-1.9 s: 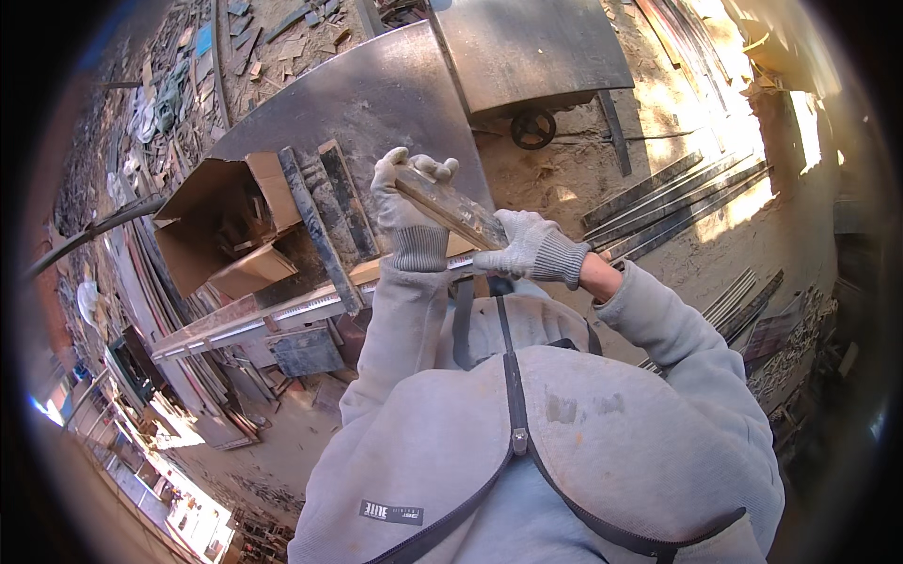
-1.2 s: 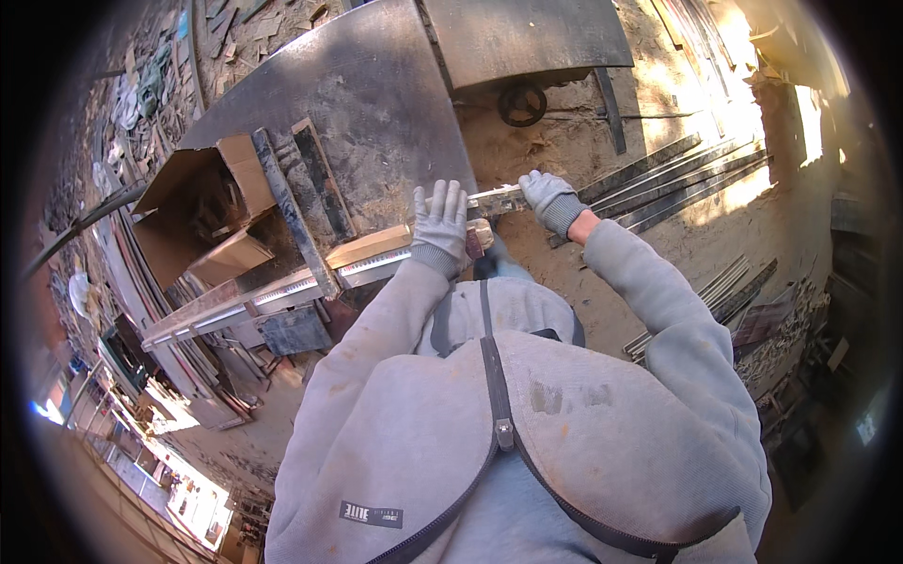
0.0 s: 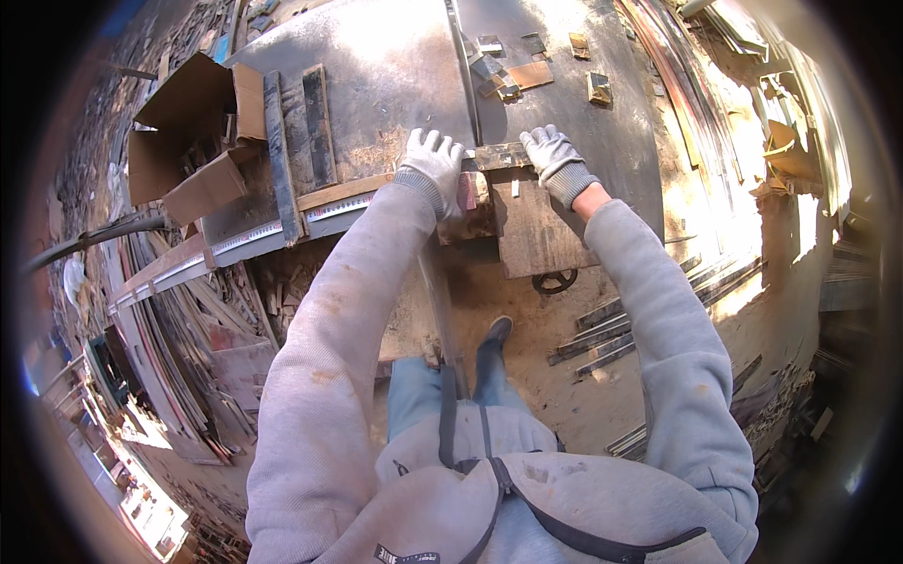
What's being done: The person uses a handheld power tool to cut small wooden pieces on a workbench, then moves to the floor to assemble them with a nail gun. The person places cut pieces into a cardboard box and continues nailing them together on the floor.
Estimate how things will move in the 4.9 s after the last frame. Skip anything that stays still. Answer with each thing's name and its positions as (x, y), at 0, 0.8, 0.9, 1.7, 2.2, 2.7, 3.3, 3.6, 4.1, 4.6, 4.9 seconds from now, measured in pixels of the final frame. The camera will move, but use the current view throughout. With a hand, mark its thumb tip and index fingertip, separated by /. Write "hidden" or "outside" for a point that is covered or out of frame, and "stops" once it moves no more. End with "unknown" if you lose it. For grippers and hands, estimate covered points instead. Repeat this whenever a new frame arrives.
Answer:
sliding metal saw table with ruler fence: (353, 99) (358, 43) (367, 47) (369, 323) (397, 332) (386, 274) (356, 98) (351, 71) (352, 51) (351, 194) (376, 259)
stacked dark plywood strips: (497, 157) (522, 116) (548, 143) (543, 374) (511, 405) (517, 363) (490, 172) (483, 128) (510, 139) hidden hidden
small cut plywood block: hidden (465, 102) (470, 108) (280, 333) hidden hidden hidden hidden hidden hidden hidden
small cut plywood block: hidden hidden hidden hidden hidden hidden hidden hidden (462, 105) (466, 327) (487, 398)
left hand: (455, 201)/(452, 147) (443, 147)/(448, 94) (450, 164)/(453, 101) (304, 341)/(267, 333) (497, 433)/(496, 399) (490, 402)/(489, 355) (455, 219)/(455, 166) (445, 173)/(450, 118) (439, 152)/(443, 100) (454, 352)/(455, 292) (477, 430)/(472, 387)
right hand: (534, 150)/(528, 140) (529, 142)/(546, 117) (548, 163)/(561, 144) (555, 393)/(559, 367) (531, 405)/(519, 390) (538, 359)/(535, 347) (524, 177)/(509, 156) (516, 134)/(502, 116) (515, 155)/(525, 130) (483, 256)/(506, 217) (485, 379)/(497, 367)

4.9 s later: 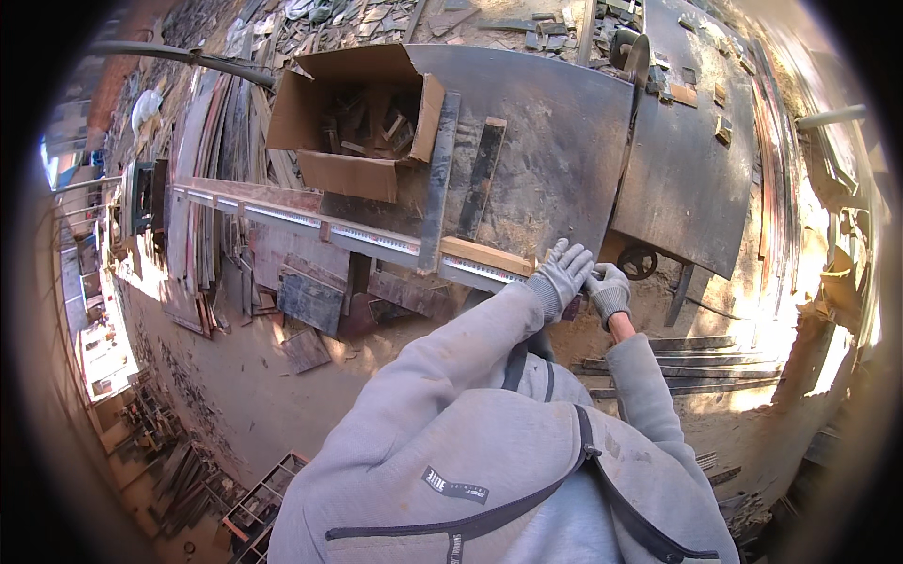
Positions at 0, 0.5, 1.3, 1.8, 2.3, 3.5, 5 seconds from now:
sliding metal saw table with ruler fence: (515, 152) (498, 184) (498, 184) (506, 180) (536, 95) (555, 11) (570, 6)
short dark plywood strip: (481, 179) (476, 212) (628, 330) (615, 317) (655, 209) (700, 142) (681, 99)
small cut plywood block: (593, 275) (359, 170) hidden hidden hidden hidden hidden
left hand: (565, 308)/(586, 257) (475, 262)/(453, 243) (570, 325)/(561, 284) (570, 338)/(587, 295) (614, 216)/(624, 180) (634, 95)/(636, 76) (642, 90)/(647, 62)
right hand: (585, 271)/(594, 270) (490, 210)/(510, 180) (649, 358)/(661, 336) (643, 330)/(643, 313) (682, 233)/(685, 205) (708, 163)/(707, 158) (690, 110)/(697, 102)

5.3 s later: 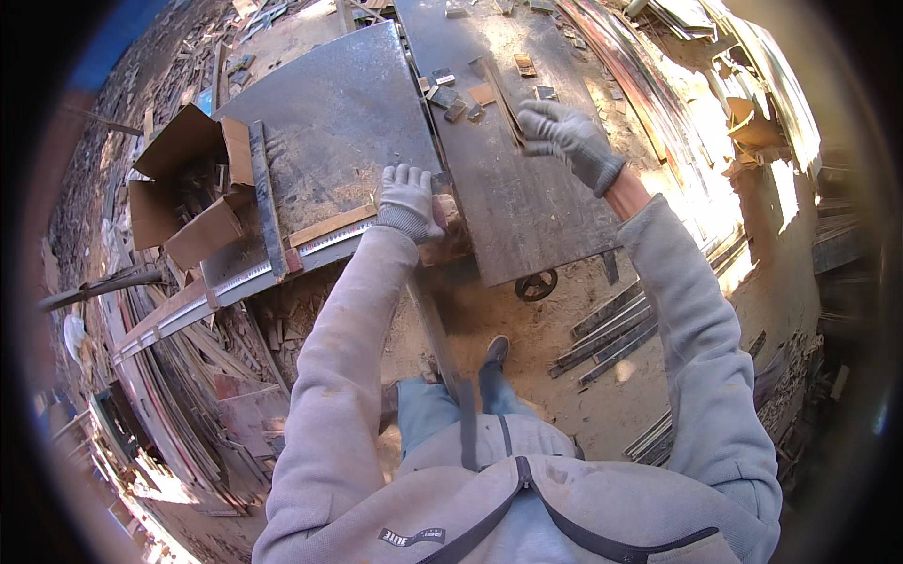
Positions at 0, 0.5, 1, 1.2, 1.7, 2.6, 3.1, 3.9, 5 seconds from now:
sliding metal saw table with ruler fence: (327, 134) (375, 319) stops
long dark plywood strip: (267, 197) (267, 197) (356, 438) (382, 497) (463, 484) (467, 510) (404, 491) (442, 531) (545, 442)
small cut plywood block: (439, 182) (472, 351) (280, 455) hidden hidden hidden hidden hidden hidden
left hand: (431, 219)/(420, 177) (383, 364)/(315, 364) (368, 472)/(380, 463) (369, 512)/(388, 511) (425, 524)/(416, 517) (457, 517)/(470, 526) (393, 543)/(428, 533) outside (533, 484)/(528, 466)
right hand: (522, 114)/(517, 120) (468, 345)/(488, 329) (277, 463)/(294, 421) (339, 486)/(308, 470) (473, 505)/(500, 480) (544, 497)/(548, 501) (497, 531)/(491, 524) outside/(455, 562) (567, 463)/(565, 457)

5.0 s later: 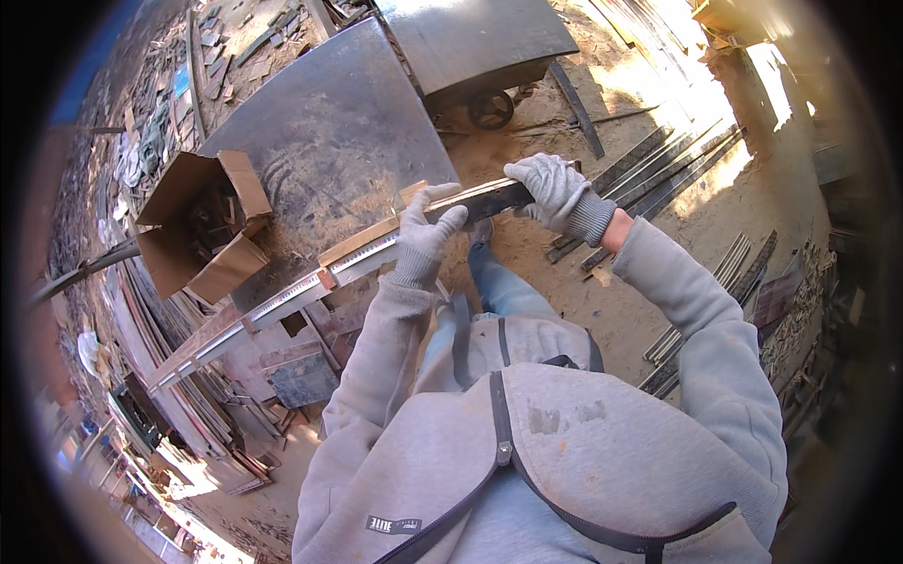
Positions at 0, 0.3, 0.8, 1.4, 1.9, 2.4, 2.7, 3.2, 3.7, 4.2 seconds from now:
sliding metal saw table with ruler fence: (332, 148) (332, 148) (329, 144) (289, 38) outside outside outside (288, 21) (294, 36) outside
long dark plywood strip: (497, 196) (503, 153) (482, 163) (401, 22) outside outside outside (410, 51) (408, 69) (378, 11)
small cut plywood block: hidden hidden hidden hidden hidden outside (367, 13) hidden hidden hidden
left hand: (469, 205)/(461, 187) (468, 214)/(417, 156) (455, 216)/(434, 165) (363, 65)/(359, 33) (335, 12)/outside (336, 11)/outside (361, 20)/(353, 17) (376, 70)/(333, 31) (391, 106)/(378, 70) (354, 40)/(350, 13)
right hand: (523, 196)/(509, 171) (524, 154)/(511, 139) (506, 164)/(498, 155) (429, 14)/(423, 11) outside outside (453, 2)/outside (428, 47)/(423, 42) (424, 66)/(415, 58) (401, 11)/(394, 3)

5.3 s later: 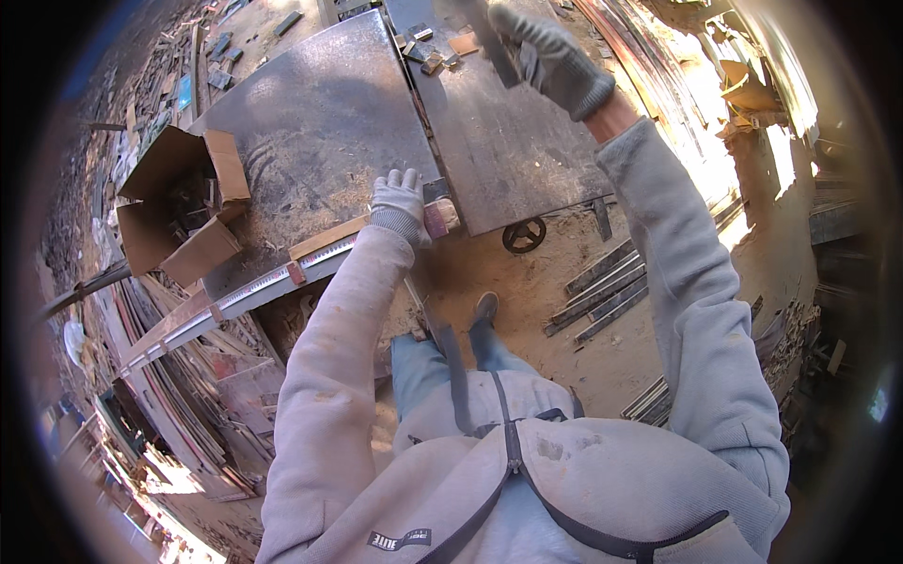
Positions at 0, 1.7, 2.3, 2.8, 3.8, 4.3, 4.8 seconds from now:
open cardboard box: (183, 204) (183, 204) (183, 204) (183, 204) (183, 204) (183, 204) (194, 310)
sliding metal saw table with ruler fence: (317, 134) (327, 169) (295, 64) (313, 69) (392, 217) (318, 269) (318, 269)
dark plywood offcut: hidden (467, 237) (412, 93) hidden hidden hidden hidden
small cut plywood block: hidden hidden hidden (421, 100) (511, 292) hidden hidden
small dark plywood piece: hidden hidden hidden hidden (571, 231) (453, 344) hidden
left hand: (420, 236)/(413, 180) (444, 292)/(436, 237) (384, 142)/(380, 92) (416, 146)/(408, 93) (511, 320)/(510, 280) (358, 405)/(303, 389) (237, 352)/(229, 343)
right hand: (484, 68)/(480, 80) (491, 236)/(490, 229) (439, 98)/(431, 82) (577, 2)/outside (568, 232)/(575, 232) (449, 351)/(455, 332) (406, 439)/(416, 424)

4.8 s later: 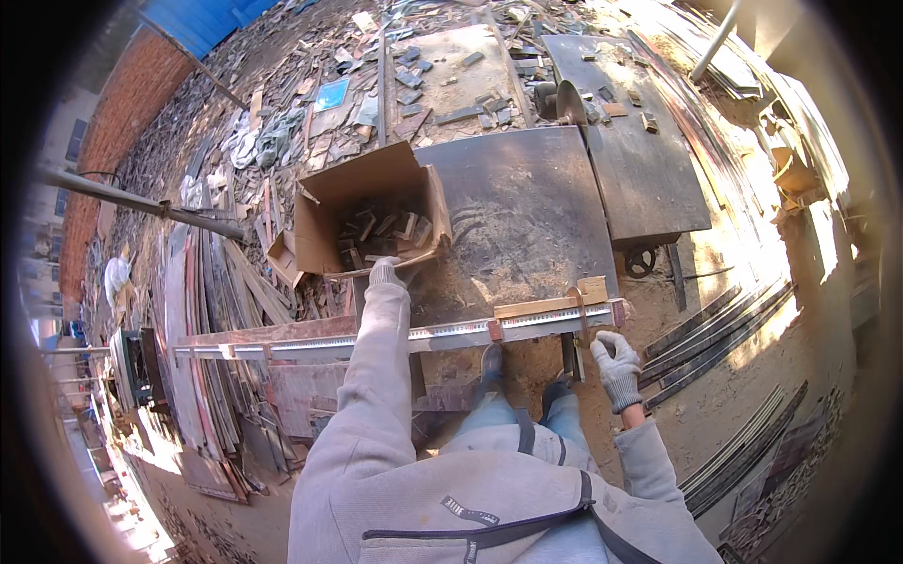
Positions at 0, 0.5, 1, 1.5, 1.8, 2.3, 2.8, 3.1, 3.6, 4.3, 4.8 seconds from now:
open cardboard box: (371, 211) (623, 240) (755, 387) (811, 367) (842, 342) (860, 311) (880, 326) (882, 349) hidden hidden hidden
left hand: (404, 264)/(398, 253) (683, 377)/(682, 369) (760, 469)/(757, 465) (825, 418)/(822, 418) (854, 397)/(852, 394) (874, 351)/(872, 348) unknown
right hand: (594, 345)/(600, 337) (579, 554)/(576, 558) (708, 518)/(703, 518) (741, 511)/(737, 514) (789, 474)/(785, 477) (854, 409)/(852, 410) (860, 395)/(858, 397) unknown

